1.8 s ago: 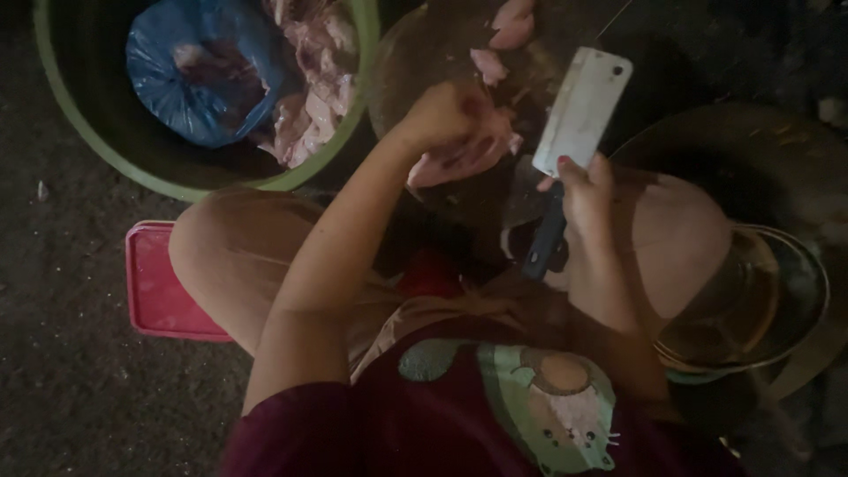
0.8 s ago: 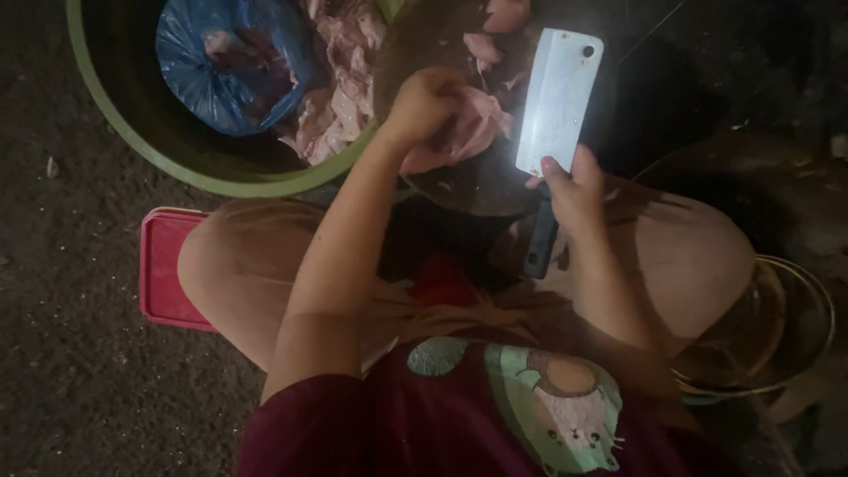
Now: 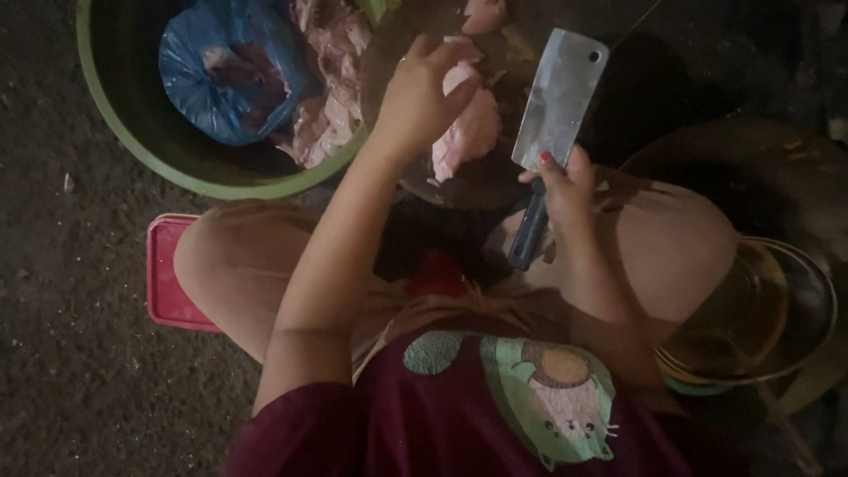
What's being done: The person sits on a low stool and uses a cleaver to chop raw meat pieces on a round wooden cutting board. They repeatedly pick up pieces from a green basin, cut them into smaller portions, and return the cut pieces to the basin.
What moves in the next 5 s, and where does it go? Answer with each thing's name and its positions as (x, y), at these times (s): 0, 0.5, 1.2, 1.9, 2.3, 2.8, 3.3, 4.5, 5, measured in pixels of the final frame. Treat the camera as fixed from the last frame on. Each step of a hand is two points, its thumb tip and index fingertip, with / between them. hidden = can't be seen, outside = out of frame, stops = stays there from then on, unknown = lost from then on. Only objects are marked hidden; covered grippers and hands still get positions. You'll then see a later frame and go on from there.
steel cleaver with black handle: (556, 114) (560, 120) (484, 137) (467, 114) (454, 93) (465, 128) (513, 192) (454, 98) (473, 110)
raw chicken piece: (468, 126) (453, 133) (375, 104) (342, 92) (358, 97) (382, 110) (411, 119) (399, 98) (394, 105)
left hand: (478, 82)/(474, 52) (472, 104)/(447, 83) (445, 114)/(428, 96) (441, 118)/(428, 104) (444, 121)/(431, 102) (444, 125)/(432, 106) (445, 126)/(431, 108) (453, 138)/(438, 110) (451, 111)/(436, 88)
right hand: (543, 153)/(541, 144) (543, 160)/(547, 147) (499, 186)/(518, 178) (480, 146)/(496, 132) (469, 138)/(484, 126) (483, 168)/(498, 158) (531, 235)/(548, 220) (472, 141)/(487, 130) (485, 154)/(500, 133)

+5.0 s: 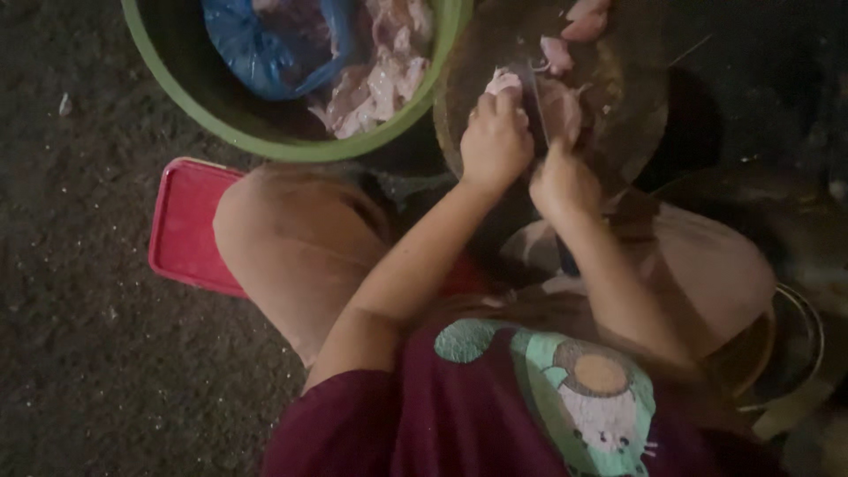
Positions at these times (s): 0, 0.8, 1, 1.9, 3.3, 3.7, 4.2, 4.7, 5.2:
steel cleaver with black handle: (537, 117) (550, 137) (570, 135) (625, 122) (547, 98) (688, 66) (567, 127) (565, 150) (729, 73)
raw chicken piece: (551, 109) (568, 147) (568, 147) (586, 121) (571, 124) (576, 118) (547, 106) (525, 129) (564, 134)
small raw chicken portion: (505, 90) (343, 22) hidden hidden hidden hidden hidden hidden hidden
left hand: (520, 114)/(512, 87) (363, 34)/(340, 24) (464, 93)/(442, 48) (537, 126)/(525, 101) (510, 139)/(514, 128) (509, 144)/(514, 132) (523, 121)/(518, 99) (494, 125)/(488, 118) (560, 137)/(553, 120)
right hand: (540, 164)/(557, 146) (549, 178)/(573, 170) (572, 171)/(578, 165) (609, 163)/(614, 154) (554, 145)/(577, 135) (638, 116)/(653, 107) (560, 176)/(581, 169) (574, 191)/(589, 183) (703, 93)/(701, 95)

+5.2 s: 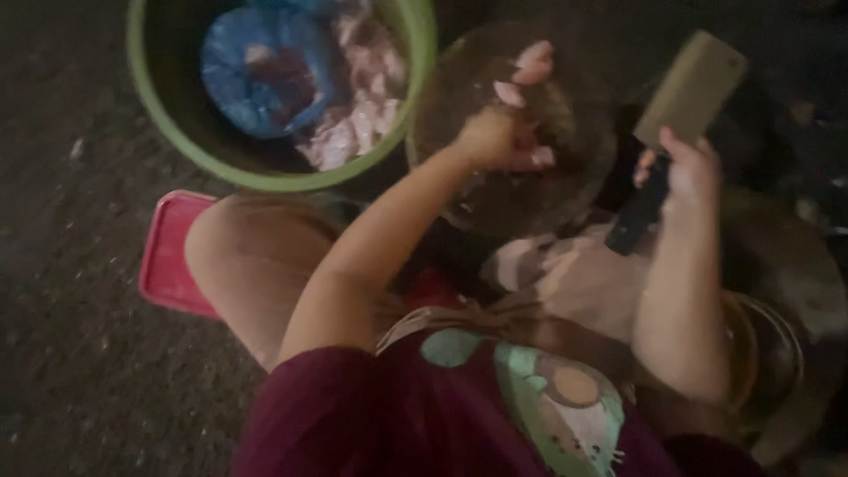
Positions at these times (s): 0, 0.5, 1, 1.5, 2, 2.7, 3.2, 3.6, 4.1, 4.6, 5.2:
steel cleaver with black handle: (685, 103) (688, 65) (668, 89) (666, 116) (647, 125) (636, 105) (613, 54) (626, 96) (604, 100) (604, 97) (558, 120)
raw chicken piece: (525, 146) (439, 111) (369, 90) hidden hidden hidden hidden hidden hidden hidden hidden
raw chicken leg quarter: hidden hidden hidden (245, 33) (238, 37) (227, 42) (290, 57) (456, 104) (471, 120) (493, 119) (491, 115)
left hand: (538, 160)/(531, 145) (416, 108)/(426, 109) (359, 87)/(364, 88) (273, 48)/(275, 46) (264, 24)/(219, 7) (186, 44)/(183, 40) (241, 33)/(240, 16) (399, 111)/(386, 91) (469, 138)/(487, 114) (502, 86)/(473, 59) (482, 128)/(471, 97)
right hand: (664, 120)/(663, 123) (660, 112)/(668, 105) (654, 125)/(662, 118) (664, 133)/(654, 168) (643, 136)/(631, 176) (635, 133)/(626, 152) (588, 108)/(603, 100) (601, 134)/(607, 125) (586, 135)/(593, 128) (586, 138)/(593, 131) (548, 164)/(553, 161)

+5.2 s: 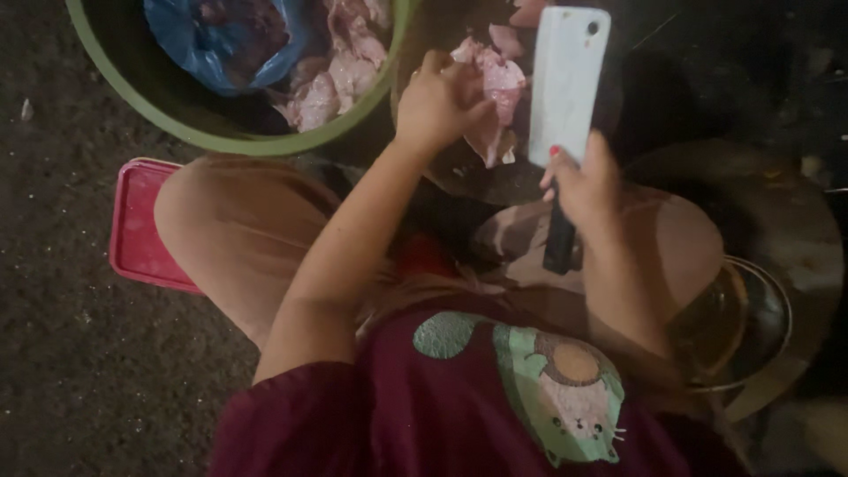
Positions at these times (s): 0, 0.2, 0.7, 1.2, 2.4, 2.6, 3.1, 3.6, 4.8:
steel cleaver with black handle: (567, 99) (530, 114) (498, 86) (501, 105) (540, 182) (565, 154) (603, 68) (497, 82) (501, 79)
raw chicken leg quarter: (493, 95) (485, 91) (481, 96) (475, 98) (504, 99) (522, 77) (516, 91) (518, 70) (552, 91)
left hand: (484, 109)/(471, 74) (477, 104)/(464, 67) (469, 106)/(472, 84) (467, 107)/(465, 87) (463, 106)/(466, 61) (466, 111)/(471, 79) (464, 118)/(473, 78) (483, 96)/(476, 62) unknown
right hand: (556, 148)/(561, 145) (528, 166)/(540, 165) (505, 139)/(527, 121) (510, 158)/(530, 147) (551, 221)/(561, 218) (569, 198)/(570, 189) (578, 123)/(600, 110) (512, 140)/(524, 125) (504, 134)/(525, 124)

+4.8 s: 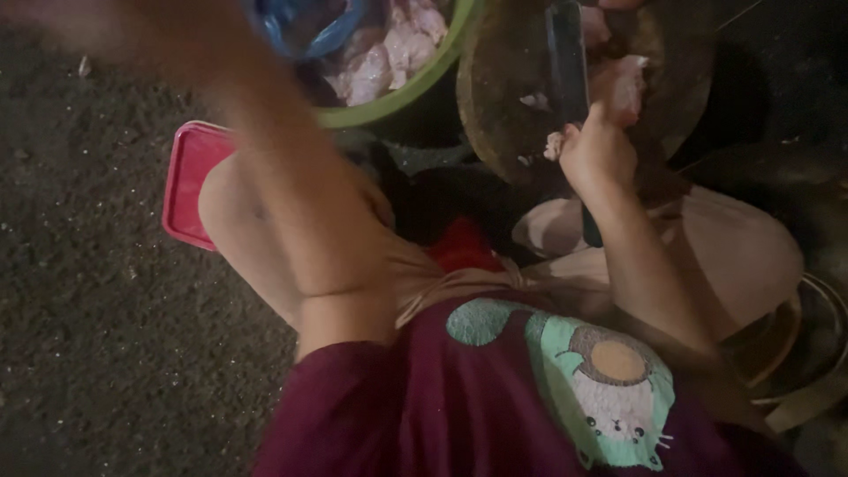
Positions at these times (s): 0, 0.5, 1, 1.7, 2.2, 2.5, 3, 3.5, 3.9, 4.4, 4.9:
steel cleaver with black handle: (568, 73) (584, 84) (701, 102) (576, 95) (832, 80) (574, 91) (567, 59) (578, 118) (652, 110) (590, 119) (635, 83)
raw chicken leg quarter: (617, 89) (617, 89) (594, 103) (551, 112) (577, 105) (552, 107) (555, 99) (547, 118) (583, 108) (569, 101) (526, 95)
right hand: (565, 131)/(589, 122) (580, 131)/(592, 122) (664, 144)/(671, 131) (581, 143)/(603, 138) (615, 130)/(637, 113) (579, 147)/(601, 139) (569, 103)/(593, 68) (579, 170)/(602, 165) (623, 155)/(629, 150) (575, 162)/(585, 163) (591, 142)/(600, 132)

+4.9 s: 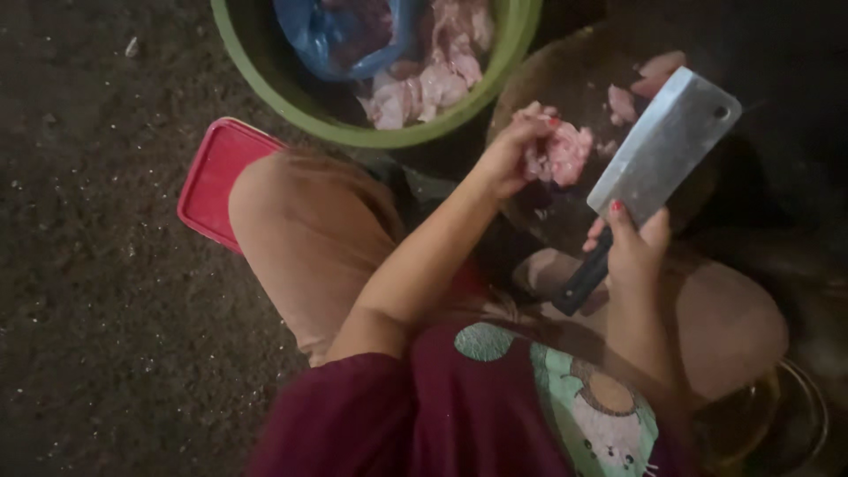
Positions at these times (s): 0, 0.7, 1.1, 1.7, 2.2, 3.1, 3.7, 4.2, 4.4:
steel cleaver with black handle: (659, 156) (627, 153) (624, 141) (605, 127) (606, 124) (643, 133) (618, 128) (573, 111) (570, 73)
raw chicken piece with skin: hidden hidden hidden (349, 15) (469, 5) (571, 124) (575, 94) (564, 86) (561, 84)
left hand: (551, 122)/(556, 108) (395, 27)/(396, 20) (340, 1)/outside (335, 4)/(323, 4) (476, 28)/outside (583, 114)/(597, 71) (560, 94)/(552, 53) (559, 103)/(558, 45) (553, 104)/(547, 42)
right hand: (612, 202)/(621, 195) (593, 193)/(601, 185) (594, 177)/(597, 177) (580, 160)/(584, 160) (583, 165)/(589, 159) (604, 169)/(616, 160) (600, 180)/(605, 177) (569, 167)/(586, 166) (571, 128)/(592, 122)

